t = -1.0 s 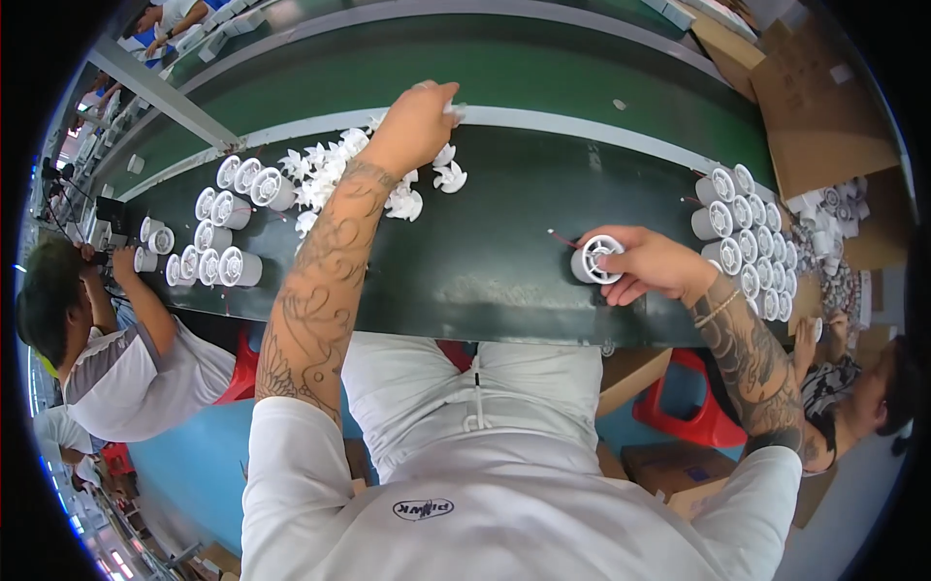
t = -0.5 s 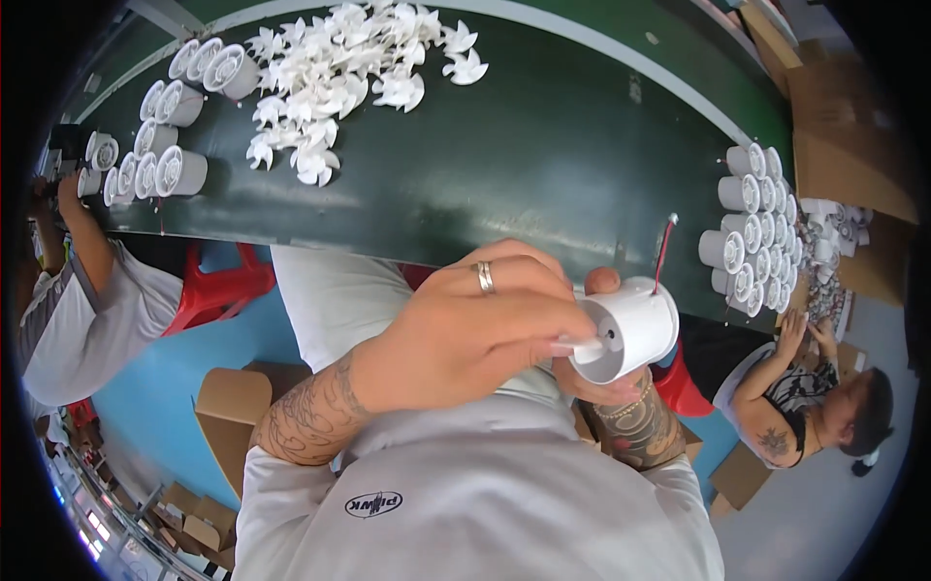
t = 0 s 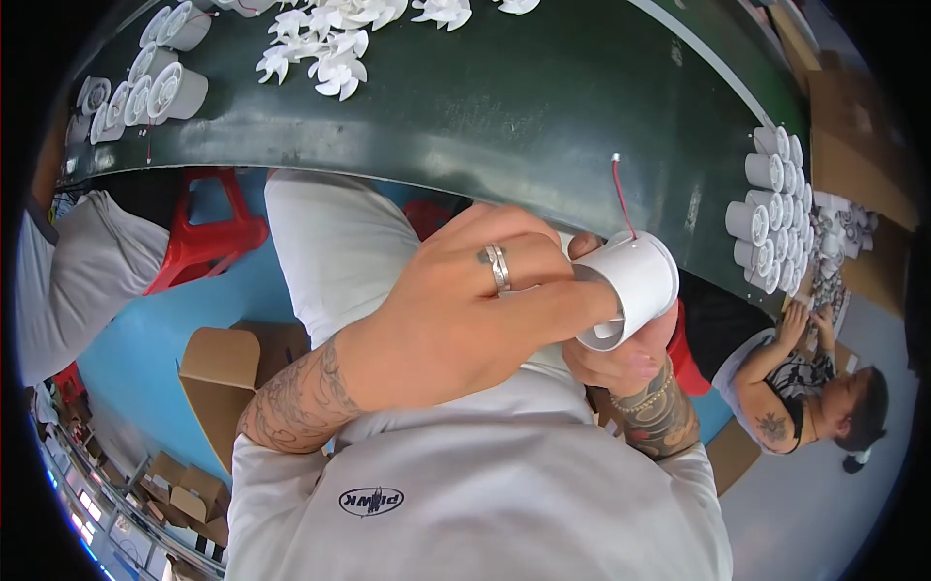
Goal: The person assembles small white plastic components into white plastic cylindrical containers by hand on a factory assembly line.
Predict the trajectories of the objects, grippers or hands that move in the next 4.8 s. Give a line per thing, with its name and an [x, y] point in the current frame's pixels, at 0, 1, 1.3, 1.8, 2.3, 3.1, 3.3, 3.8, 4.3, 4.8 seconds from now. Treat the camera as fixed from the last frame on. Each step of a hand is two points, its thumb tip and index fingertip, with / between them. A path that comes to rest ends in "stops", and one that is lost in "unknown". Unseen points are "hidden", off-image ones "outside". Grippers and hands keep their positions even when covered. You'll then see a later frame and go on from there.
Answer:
white cylindrical plastic housing: [627, 290] [620, 331] [608, 340] [609, 334] [577, 323] [177, 111] [184, 95] stops
small white plastic fan blade: [604, 322] [581, 358] [569, 367] [581, 358] hidden hidden hidden hidden hidden hidden
white cylindrical plastic housing: [746, 221] [746, 221] [746, 221] [746, 221] [746, 221] [736, 220] [727, 213] [705, 207] [695, 212] [648, 301]
small white plastic fan blade: [516, 4] [516, 4] [516, 4] [516, 4] [516, 4] [516, 4] [516, 4] [546, 53] [573, 108] [626, 311]
small white plastic fan blade: outside outside outside outside outside outside outside outside [597, 14] [597, 14]
left hand: [542, 316]/[587, 298] [568, 371]/[563, 344] [568, 369]/[542, 317] [555, 357]/[585, 298] [520, 339]/[566, 289] [192, 123]/[163, 109] [220, 111]/[170, 85] [523, 33]/[527, 23] [579, 123]/[582, 103] [597, 314]/[624, 295]
right hand: [652, 247]/[568, 232] [639, 279]/[550, 271] [647, 327]/[572, 300] [635, 292]/[568, 313] [601, 310]/[553, 316] [756, 244]/[764, 230] [737, 235]/[740, 216] [721, 210]/[725, 171] [705, 215]/[684, 189] [631, 309]/[602, 277]

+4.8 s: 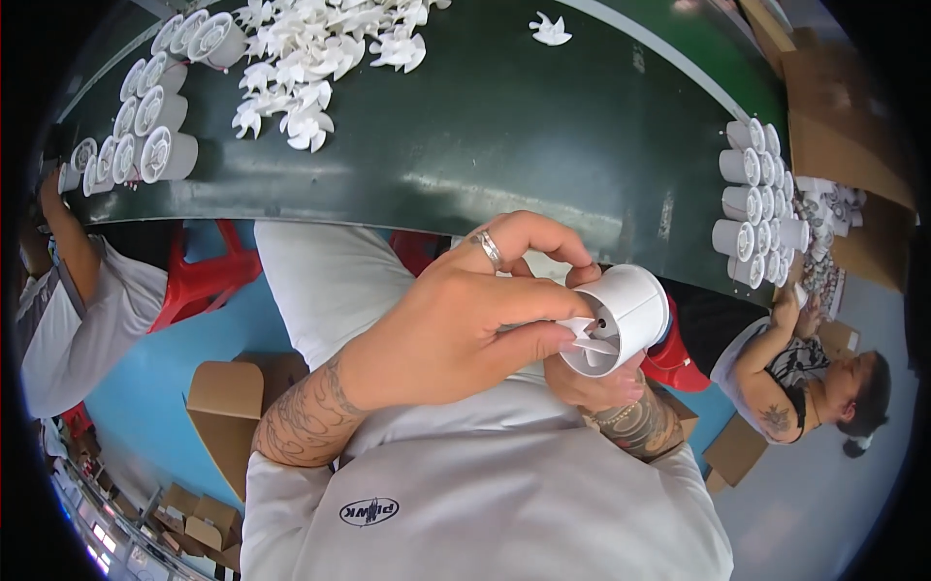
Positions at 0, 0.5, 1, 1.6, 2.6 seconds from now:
white cylindrical plastic housing: [618, 317] [590, 369] [550, 360] [471, 360] [197, 120]
small white plastic fan blade: [585, 336] [576, 387] [546, 365] hidden hidden
white cylindrical plastic housing: [732, 238] [732, 238] [732, 238] [732, 238] [694, 237]
left hand: [559, 339]/[583, 320] [556, 379]/[535, 368] [541, 385]/[517, 350] [516, 379]/[532, 301] [415, 108]/[412, 71]
right hand: [608, 323]/[574, 295] [633, 330]/[567, 306] [621, 359]/[565, 312] [602, 319]/[545, 294] [706, 257]/[719, 233]

